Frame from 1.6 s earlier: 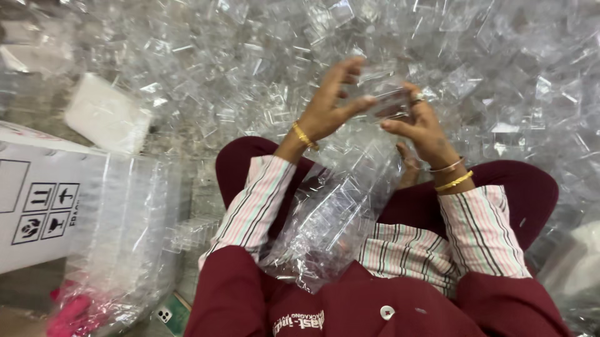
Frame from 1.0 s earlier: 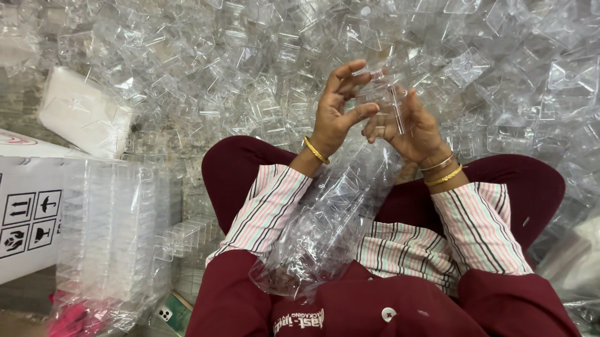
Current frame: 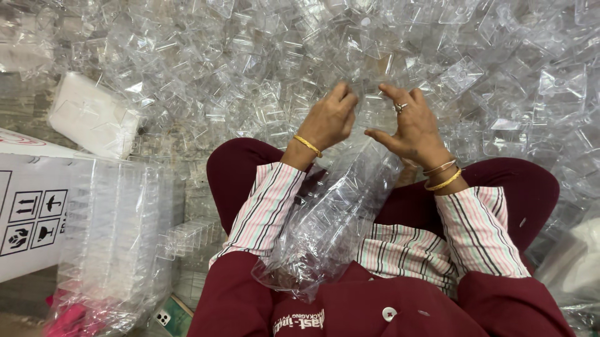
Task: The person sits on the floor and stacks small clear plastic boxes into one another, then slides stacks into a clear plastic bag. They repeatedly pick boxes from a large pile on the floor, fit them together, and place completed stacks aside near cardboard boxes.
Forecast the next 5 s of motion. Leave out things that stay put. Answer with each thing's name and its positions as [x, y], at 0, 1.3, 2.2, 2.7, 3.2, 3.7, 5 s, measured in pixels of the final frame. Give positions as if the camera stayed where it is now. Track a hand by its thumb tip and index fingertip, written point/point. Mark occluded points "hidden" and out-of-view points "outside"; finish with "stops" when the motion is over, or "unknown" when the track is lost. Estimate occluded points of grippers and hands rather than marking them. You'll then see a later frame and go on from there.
stack of clear plastic boxes: [373, 110] [373, 109] [366, 90] [340, 89] [347, 84] [393, 88] [383, 103]
left hand: [350, 111]/[352, 103] [348, 113]/[351, 106] [378, 120]/[367, 83] [354, 99]/[336, 75] [363, 104]/[350, 79] [369, 119]/[351, 63] [342, 67]/[338, 43]
right hand: [368, 134]/[382, 85] [366, 134]/[380, 87] [384, 102]/[385, 70] [360, 122]/[365, 116] [383, 111]/[388, 113] [416, 87]/[398, 68] [372, 104]/[375, 89]

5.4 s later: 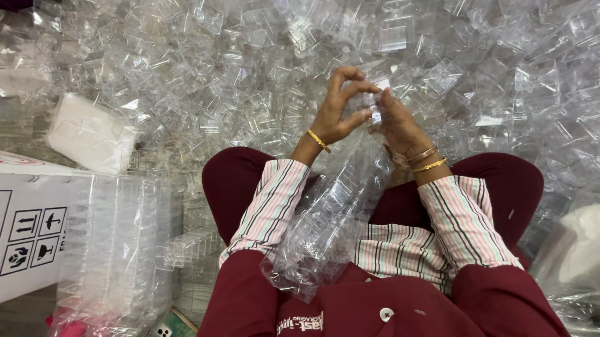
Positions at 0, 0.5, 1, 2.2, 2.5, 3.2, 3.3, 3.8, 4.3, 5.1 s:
stack of clear plastic boxes: [380, 98] [432, 97] [422, 94] [398, 93] [378, 89] [359, 86] [359, 82] [396, 75] [382, 80] [348, 98]
small clear plastic box: hidden hidden hidden hidden [275, 32] [352, 77] [356, 70] hidden hidden hidden
small clear plastic box: hidden hidden hidden hidden hidden hidden hidden hidden [325, 75] [340, 82]
left hand: [369, 113]/[372, 85] [395, 133]/[393, 116] [394, 124]/[390, 115] [297, 39]/outside [295, 56]/[282, 33] [365, 107]/[341, 53] [366, 106]/[335, 52] [342, 95]/[323, 60] [335, 95]/[307, 51] [359, 110]/[330, 56]
right hand: [389, 89]/[367, 89] [449, 90]/[400, 90] [447, 83]/[394, 93] [423, 89]/[386, 78] [383, 100]/[373, 88] [368, 105]/[374, 70] [367, 106]/[378, 69] [412, 86]/[398, 66] [393, 89]/[388, 69] [358, 122]/[366, 83]

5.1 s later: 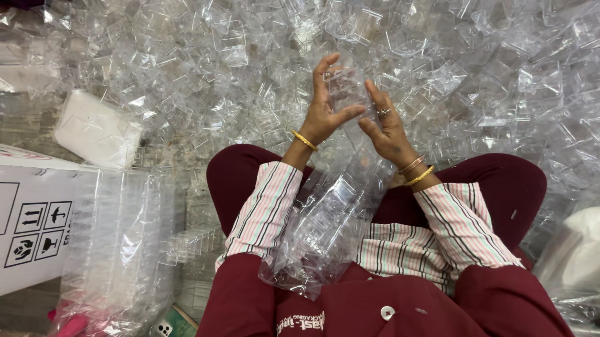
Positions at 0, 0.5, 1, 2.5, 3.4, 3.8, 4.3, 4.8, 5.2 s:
clear plastic bag of stacked boxes: [325, 220] [325, 220] [325, 220] [325, 220] [325, 220] [325, 220] [325, 220] [338, 206] [324, 182]
stack of clear plastic boxes: [352, 98] [380, 83] [390, 80] [349, 118] [313, 133] [362, 91] [243, 98] [210, 119] [311, 188]
stack of clear plastic boxes: [193, 245] [193, 245] [195, 233] [171, 185] [240, 136] [273, 173] [248, 170] [210, 197] [238, 229]
left hand: [362, 110]/[334, 56] [278, 150]/[241, 124] [205, 225]/[180, 211] [200, 182]/[161, 180] [214, 151]/[186, 99] [261, 204]/[239, 162] [273, 186]/[239, 160] [240, 222]/[201, 191] [234, 261]/[214, 219]
right hand: [361, 122]/[369, 83] [409, 87]/[385, 64] [420, 79]/[389, 68] [357, 126]/[358, 92] [336, 155]/[333, 125] [342, 142]/[325, 149] [292, 281]/[266, 289] [328, 186]/[310, 188] [297, 147]/[275, 142]

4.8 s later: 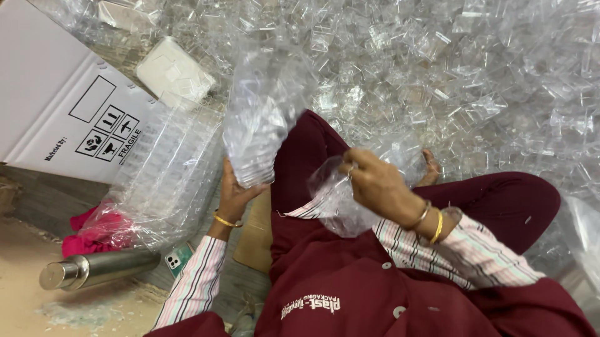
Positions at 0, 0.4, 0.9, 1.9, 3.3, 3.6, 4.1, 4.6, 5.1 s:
clear plastic bag of stacked boxes: [361, 192] [358, 162] [352, 170] [361, 165] [336, 161] [258, 143] [155, 158] [156, 153] [156, 153]
stack of clear plastic boxes: [270, 89] [334, 177] [321, 147] [335, 148] hidden hidden hidden hidden hidden
stack of clear plastic boxes: [253, 150] [264, 189] [264, 177] [250, 183] hidden hidden hidden hidden hidden
left hand: [265, 186]/[240, 148] [248, 220]/[241, 178] [249, 216]/[243, 186] [240, 206]/[218, 176] [292, 183]/[264, 152] [185, 161]/[179, 154] [77, 185]/[91, 175] [67, 188]/[49, 193] [304, 102]/[299, 95]
right hand: [357, 172]/[340, 170] [346, 124]/[330, 114] [317, 119]/[322, 117] [277, 137]/[281, 139] [244, 175]/[245, 170] [253, 199]/[248, 193] [264, 210]/[262, 205] [299, 194]/[298, 189] [387, 138]/[390, 132]

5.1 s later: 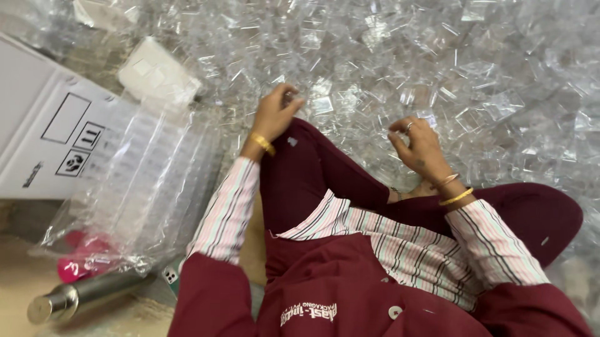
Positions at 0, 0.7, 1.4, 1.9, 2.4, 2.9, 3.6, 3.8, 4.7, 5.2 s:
short stack of clear plastic boxes: hidden [392, 110] [406, 130] [411, 124] [416, 128] [428, 124] [429, 123] [429, 117] [441, 117] [456, 118]
left hand: [300, 101]/[294, 92] [387, 129]/[389, 94] [386, 130]/[386, 126] [403, 149]/[400, 107] [386, 127]/[389, 101] [376, 71]/[371, 47] [416, 122]/[409, 105] [407, 111]/[404, 99] [399, 108]/[400, 110] [401, 98]/[398, 95]
right hand: [390, 137]/[393, 130] [387, 138]/[412, 100] [387, 147]/[409, 108] [431, 128]/[436, 108] [404, 140]/[425, 107] [414, 130]/[433, 110] [456, 119]/[442, 110] [437, 126]/[434, 111] [416, 138]/[455, 107] [433, 124]/[467, 108]

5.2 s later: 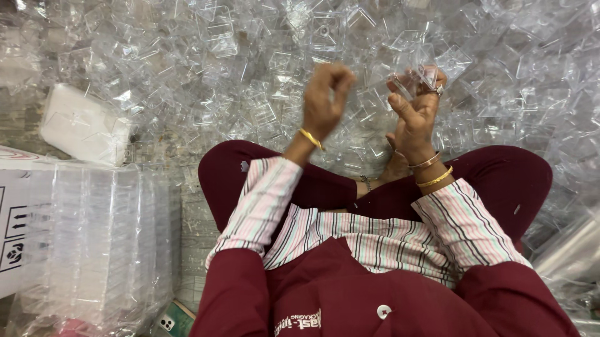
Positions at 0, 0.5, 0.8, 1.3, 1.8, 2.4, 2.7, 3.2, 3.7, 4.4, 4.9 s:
short stack of clear plastic boxes: [412, 84] [411, 80] [416, 78] [415, 79] [416, 79] [405, 84] [394, 85] [427, 76] [404, 82] [420, 70] [412, 78]
small clear plastic box: hidden [299, 27] [295, 40] [296, 54] [363, 82] [372, 84] hidden hidden hidden hidden hidden
small clear plastic box: hidden hidden hidden hidden hidden hidden hidden hidden [339, 65] [349, 67] [349, 85]
left hand: [351, 78]/[347, 75] [304, 49]/[310, 42] [304, 49]/[304, 47] [301, 62]/[295, 55] [361, 103]/[357, 98] [365, 100]/[361, 100] [361, 106]/[361, 104] [349, 98]/[330, 69] [340, 83]/[342, 81] [340, 89]/[327, 71] [357, 107]/[339, 56]
right hand: [391, 97]/[422, 69] [404, 92]/[422, 65] [414, 92]/[432, 60] [413, 91]/[430, 62] [408, 93]/[430, 61] [389, 100]/[414, 66] [389, 97]/[396, 72] [425, 79]/[444, 58] [403, 89]/[420, 64] [418, 86]/[442, 52] [397, 97]/[417, 51]

